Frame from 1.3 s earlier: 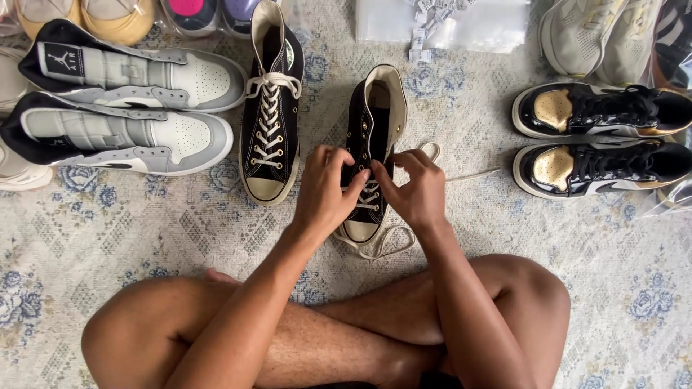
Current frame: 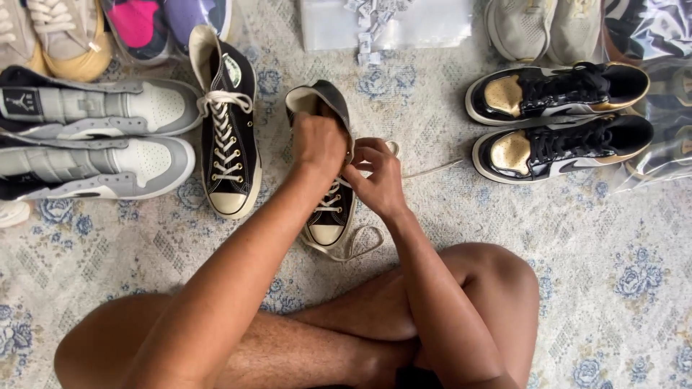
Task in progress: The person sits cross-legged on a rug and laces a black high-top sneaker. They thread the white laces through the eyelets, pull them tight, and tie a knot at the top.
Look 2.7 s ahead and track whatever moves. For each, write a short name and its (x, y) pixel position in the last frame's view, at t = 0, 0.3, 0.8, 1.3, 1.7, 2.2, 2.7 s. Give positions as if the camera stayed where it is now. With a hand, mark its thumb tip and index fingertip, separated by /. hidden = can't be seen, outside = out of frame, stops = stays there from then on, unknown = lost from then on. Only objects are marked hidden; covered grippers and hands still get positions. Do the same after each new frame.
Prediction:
black high-top canvas sneaker: (330, 184) (322, 178) (328, 170) (329, 177) (322, 168) (321, 167) (327, 168)
left hand: (320, 143)/(321, 150) (332, 108)/(325, 125) (322, 158)/(327, 151) (311, 172)/(335, 149) (310, 201)/(322, 193) (299, 180)/(315, 174) (313, 152)/(320, 139)
right hand: (348, 168)/(350, 167) (345, 170)/(347, 171) (344, 170)/(347, 170) (340, 176)/(350, 120) (340, 189)/(341, 192) (341, 176)/(330, 143) (349, 170)/(352, 126)

